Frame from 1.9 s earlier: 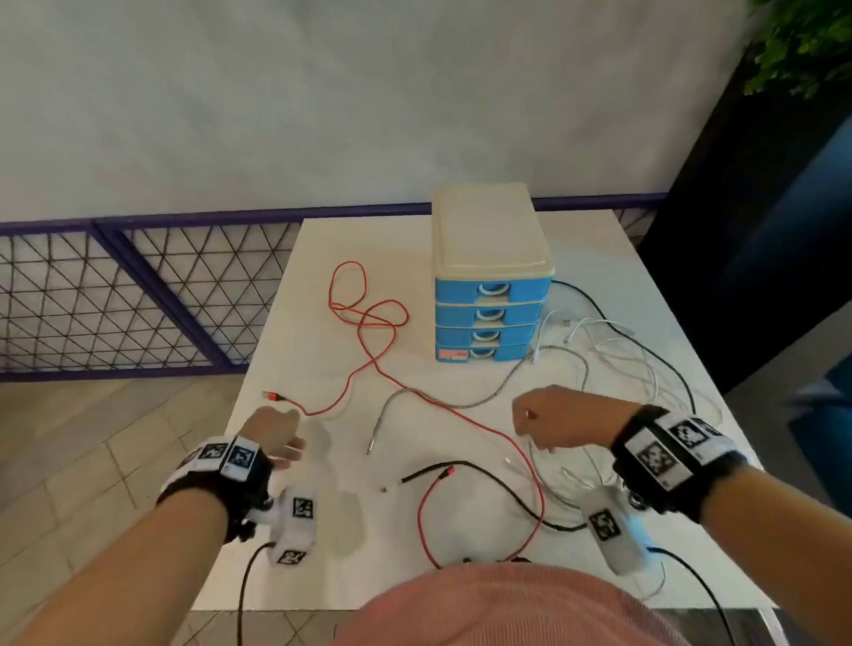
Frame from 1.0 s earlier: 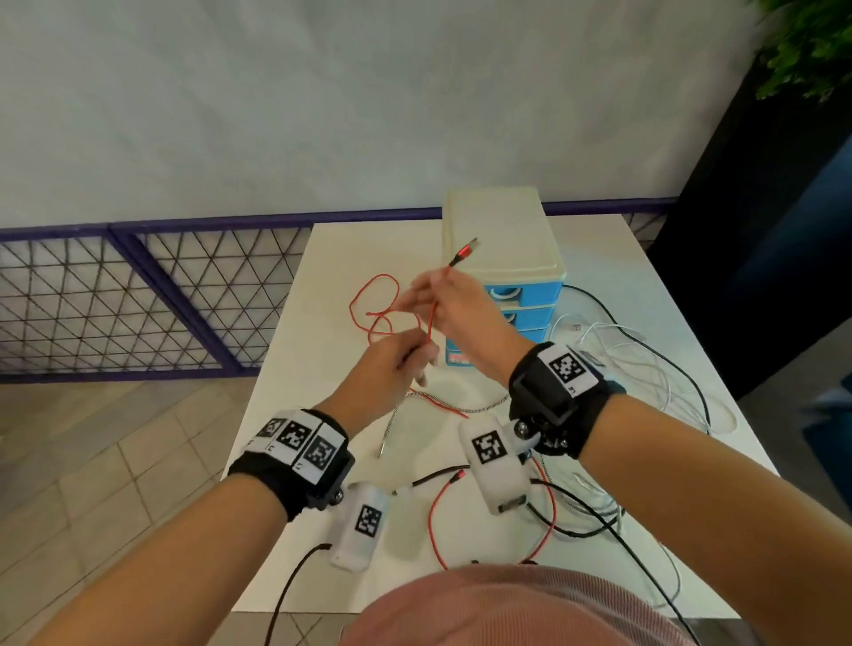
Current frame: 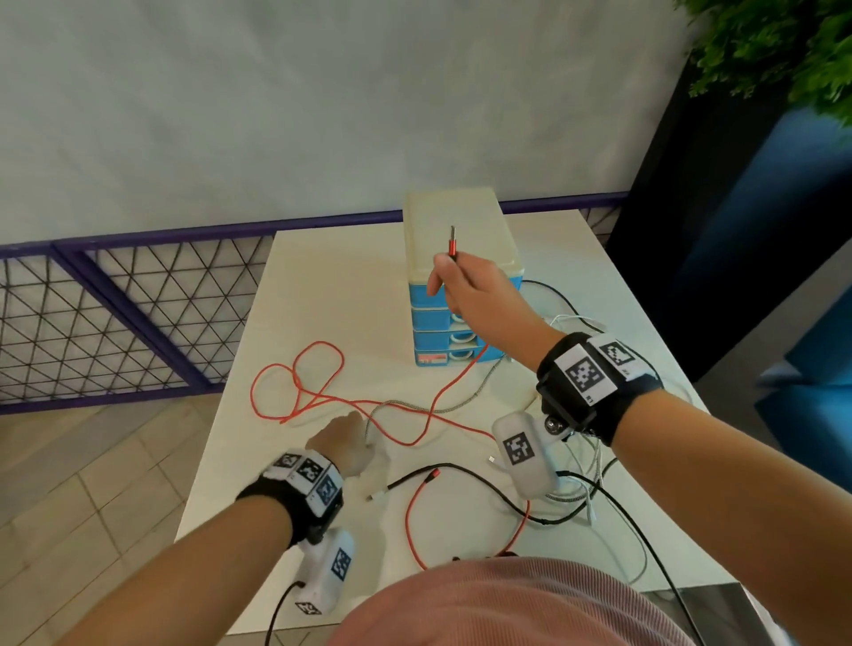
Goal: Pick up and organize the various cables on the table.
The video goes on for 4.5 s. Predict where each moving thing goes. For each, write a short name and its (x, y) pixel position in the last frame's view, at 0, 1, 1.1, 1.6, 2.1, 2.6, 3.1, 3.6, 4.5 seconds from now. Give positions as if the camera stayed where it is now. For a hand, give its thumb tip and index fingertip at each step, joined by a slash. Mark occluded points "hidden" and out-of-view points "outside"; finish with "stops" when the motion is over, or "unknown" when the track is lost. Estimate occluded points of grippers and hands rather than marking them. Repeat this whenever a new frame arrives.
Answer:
red cable: (349, 401) (343, 369) (343, 378) (392, 410) (330, 396) (355, 400) (395, 399) (418, 402) (406, 403)
grey braided cable: (479, 386) (483, 372) (491, 364) (471, 379) (485, 374) (501, 369) (502, 365) (478, 391) (487, 382)
black cable: (546, 522) (546, 522) (546, 522) (546, 522) (546, 522) (522, 505) (504, 507) (503, 507) (518, 508)
white cable: (586, 493) (586, 493) (586, 493) (586, 493) (586, 493) (586, 493) (586, 493) (586, 493) (528, 457)
left hand: (371, 445)/(357, 442) (389, 312)/(388, 315) (394, 256)/(393, 261) (414, 244)/(417, 219) (401, 444)/(398, 444) (361, 456)/(359, 456) (390, 354)/(395, 356) (429, 276)/(449, 286) (415, 294)/(427, 316)
right hand: (438, 254)/(430, 292) (425, 243)/(420, 252) (414, 247)/(401, 256) (420, 252)/(409, 277) (431, 260)/(434, 275) (447, 261)/(441, 272) (446, 276)/(435, 284) (424, 314)/(429, 244) (532, 436)/(550, 440)

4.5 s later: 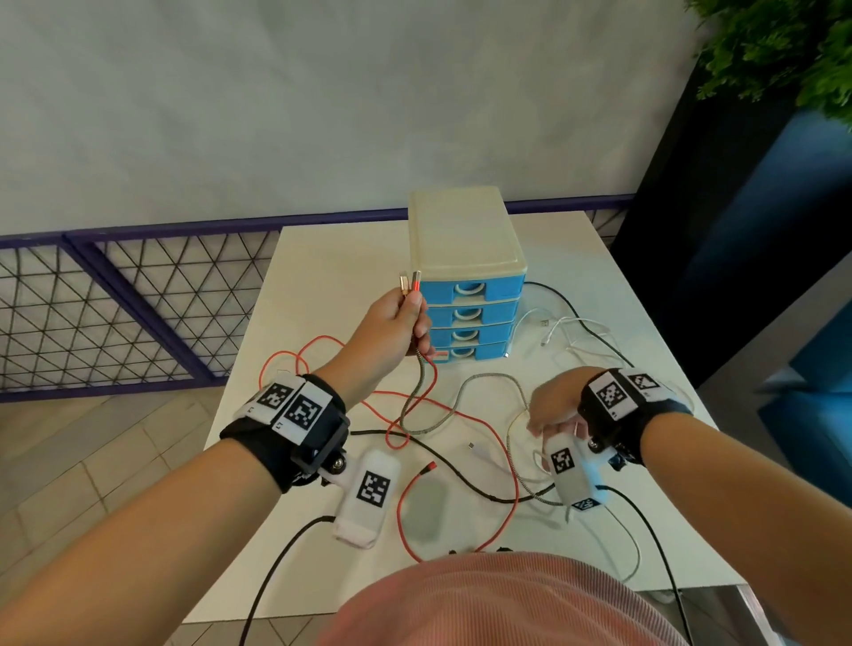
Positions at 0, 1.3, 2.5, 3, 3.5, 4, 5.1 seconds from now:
red cable: (406, 397) (330, 380) (397, 398) (424, 385) (408, 377) (397, 383) (407, 386)
grey braided cable: (486, 377) (485, 427) (466, 457) (484, 412) (488, 423) (454, 481) (459, 446)
black cable: (513, 499) (521, 497) (501, 509) (501, 502) (504, 496) (494, 508) (504, 506)
white cable: (526, 453) (527, 437) (509, 438) (503, 434) (502, 445) (502, 460) (498, 411)
left hand: (417, 289)/(429, 311) (493, 326)/(495, 333) (390, 247)/(409, 281) (407, 279)/(427, 312) (414, 259)/(431, 282) (407, 258)/(412, 281) (425, 263)/(459, 276)
right hand: (531, 434)/(549, 438) (477, 315)/(463, 320) (455, 404)/(454, 402) (496, 274)/(488, 280) (465, 352)/(463, 353) (429, 457)/(436, 455) (446, 279)/(446, 280)

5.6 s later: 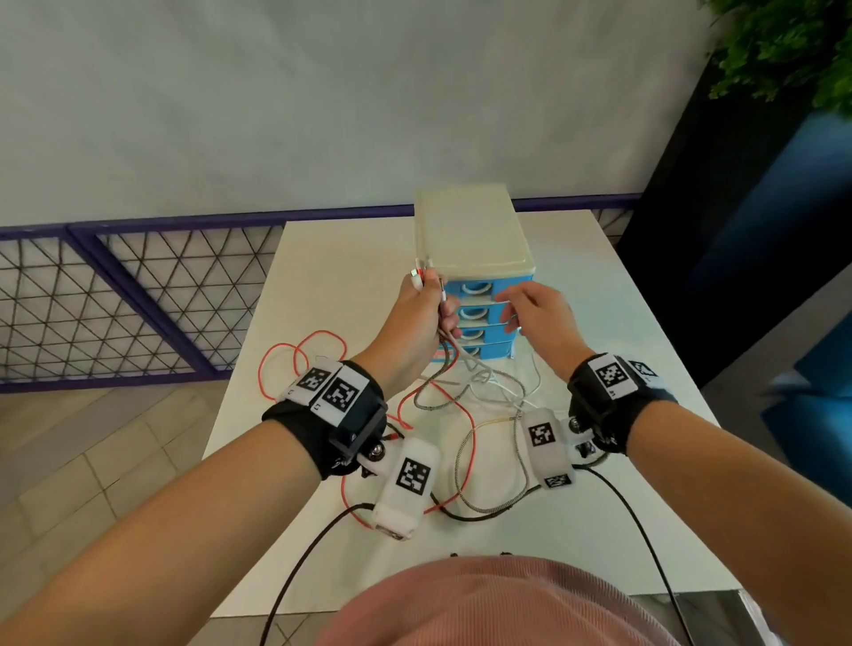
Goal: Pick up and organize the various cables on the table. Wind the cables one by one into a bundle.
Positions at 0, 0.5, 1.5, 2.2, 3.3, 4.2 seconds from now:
red cable: (406, 400) (403, 401) (424, 382) (406, 379) stops
grey braided cable: (466, 446) (505, 424) (514, 437) (508, 432) (453, 474) (457, 475)
black cable: (506, 506) (512, 478) (542, 471) (545, 451) (460, 528) (463, 528)
white cable: (495, 389) (493, 373) (506, 391) (489, 378) (460, 388) (462, 395)
white USB cable: (532, 373) (537, 344) (537, 338) (534, 310) (477, 389) (478, 394)
left hand: (430, 268)/(444, 284) (438, 274)/(458, 292) (448, 243)/(469, 262) (447, 231)/(451, 251) (426, 235)/(459, 263) (430, 217)/(438, 221)
right hand: (516, 294)/(495, 299) (560, 355)/(563, 349) (537, 282)/(545, 295) (507, 239)/(481, 210) (413, 286)/(403, 322) (414, 272)/(409, 305)

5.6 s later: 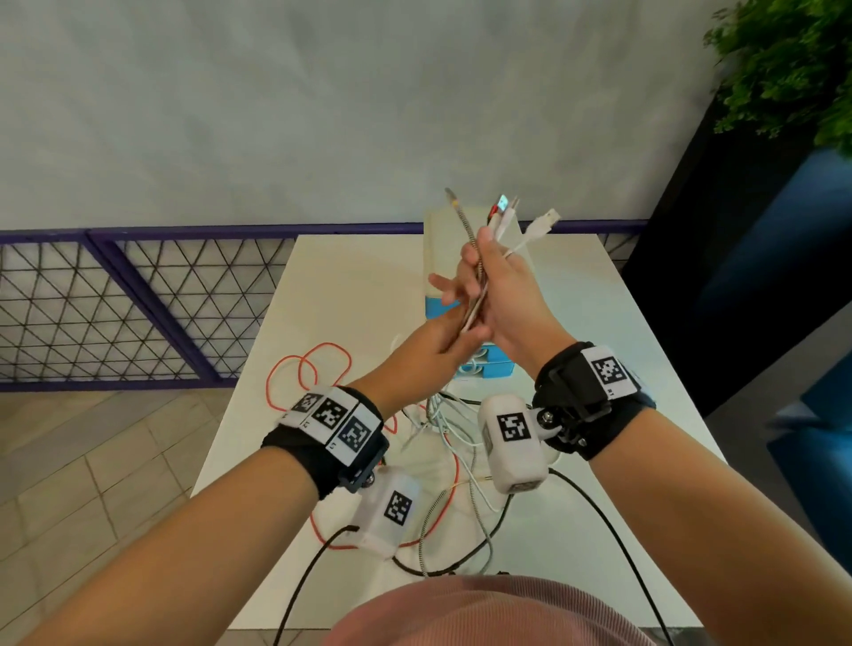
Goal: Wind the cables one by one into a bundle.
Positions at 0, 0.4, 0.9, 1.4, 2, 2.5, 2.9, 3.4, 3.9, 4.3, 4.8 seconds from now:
red cable: (395, 424) (441, 441) (403, 349) (393, 388) (400, 391) (396, 404) (414, 399) (432, 416) (414, 393) (426, 419) (418, 391)
grey braided cable: (466, 486) (460, 482) (416, 462) (415, 460) (429, 461) (419, 447) (470, 442) (494, 439) (433, 425) (454, 437) (430, 416)
black cable: (473, 550) (460, 548) (446, 489) (465, 441) (467, 448) (462, 395) (492, 409) (483, 428) (424, 381) (481, 418) (417, 355)
white cable: (453, 426) (454, 435) (436, 416) (446, 388) (448, 374) (458, 348) (471, 356) (470, 365) (466, 363) (462, 384) (411, 375)
white USB cable: (463, 433) (467, 435) (463, 416) (473, 402) (461, 368) (486, 329) (498, 349) (490, 360) (480, 357) (478, 378) (454, 337)
left hand: (483, 323)/(495, 328) (440, 379)/(435, 391) (428, 395)/(400, 381) (374, 341)/(365, 378) (413, 325)/(382, 345) (307, 393)/(292, 410) (396, 374)/(400, 342) (474, 397)/(467, 401) (328, 412)/(315, 412) (466, 376)/(473, 349) (373, 355)/(379, 374)
right hand: (481, 229)/(469, 262) (497, 222)/(487, 256) (515, 191)/(503, 231) (563, 186)/(550, 224) (500, 213)/(495, 247) (615, 177)/(596, 219) (538, 188)/(530, 225) (567, 156)/(555, 197) (626, 146)/(607, 183) (523, 177)/(517, 216) (599, 159)/(585, 198)

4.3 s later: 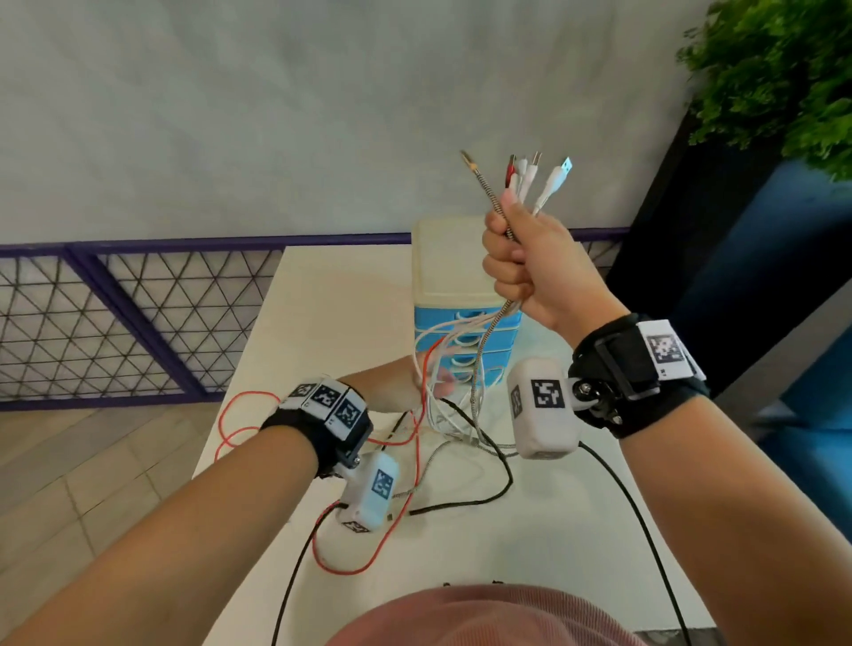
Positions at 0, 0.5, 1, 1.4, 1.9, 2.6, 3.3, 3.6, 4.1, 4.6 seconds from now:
red cable: (418, 429) (409, 402) (408, 407) (401, 420) (401, 429) (404, 424) (404, 412) (401, 406) (395, 399) (408, 416)
grey braided cable: (446, 446) (422, 426) (440, 432) (433, 447) (428, 464) (451, 462) (450, 460) (453, 461) (447, 462) (447, 484)
black cable: (473, 426) (408, 365) (386, 383) (369, 340) (379, 365) (397, 272) (537, 323) (457, 286) (441, 299) (449, 327)
white cable: (453, 393) (402, 385) (463, 340) (474, 382) (455, 386) (465, 383) (457, 386) (475, 364) (474, 369) (470, 397)
white USB cable: (469, 386) (444, 347) (483, 321) (493, 382) (468, 379) (478, 370) (477, 393) (505, 351) (491, 369) (488, 397)
left hand: (456, 385)/(463, 358) (364, 365)/(369, 385) (343, 371)/(343, 397) (345, 352)/(338, 367) (418, 304)/(422, 323) (367, 320)/(355, 352) (436, 305)/(421, 324) (346, 349)/(328, 372) (387, 311)/(390, 342) (405, 352)/(409, 369)
right hand: (508, 189)/(503, 228) (580, 172)/(567, 210) (595, 131)/(583, 179) (497, 208)/(496, 247) (416, 266)/(422, 304) (503, 264)/(499, 290) (439, 283)/(446, 288) (554, 219)/(546, 247) (469, 242)/(455, 259) (462, 275)/(464, 307)

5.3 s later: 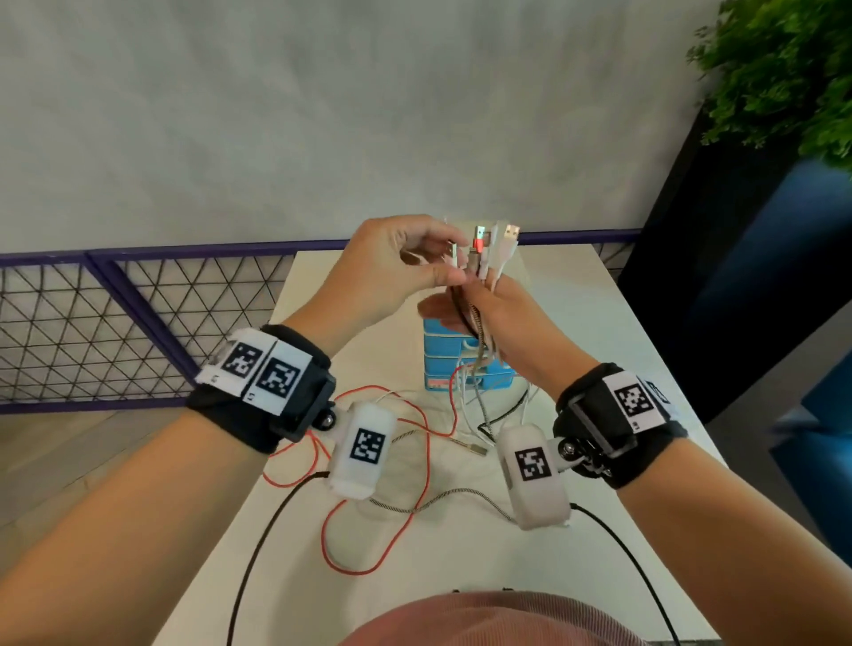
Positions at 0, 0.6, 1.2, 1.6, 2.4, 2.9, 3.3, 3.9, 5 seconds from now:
red cable: (419, 424) (418, 431) (411, 425) (408, 431) (371, 389) (359, 287) (391, 454) (304, 362) (368, 407)
grey braided cable: (459, 490) (458, 496) (455, 488) (420, 501) (357, 438) (353, 309) (424, 421) (409, 434) (505, 396)
black cable: (495, 416) (488, 424) (468, 440) (440, 437) (411, 368) (386, 268) (384, 350) (377, 346) (392, 399)
white cable: (469, 406) (451, 431) (454, 405) (466, 357) (438, 361) (399, 282) (418, 347) (429, 401) (492, 387)
white USB cable: (482, 406) (467, 444) (467, 405) (472, 354) (451, 359) (419, 291) (437, 341) (445, 405) (498, 389)
left hand: (466, 276)/(468, 241) (443, 256)/(453, 225) (481, 283)/(495, 317) (475, 375)/(448, 386) (345, 411)/(351, 386) (325, 277)/(331, 226) (338, 324)/(351, 324) (510, 355)/(493, 366) (466, 370)/(432, 375)
right hand: (462, 272)/(437, 288) (437, 294)/(424, 316) (448, 232)/(443, 249) (470, 245)/(464, 266) (545, 220)/(537, 241) (472, 275)/(470, 300) (483, 289)/(475, 311) (500, 253)/(487, 273) (467, 296)/(467, 320)

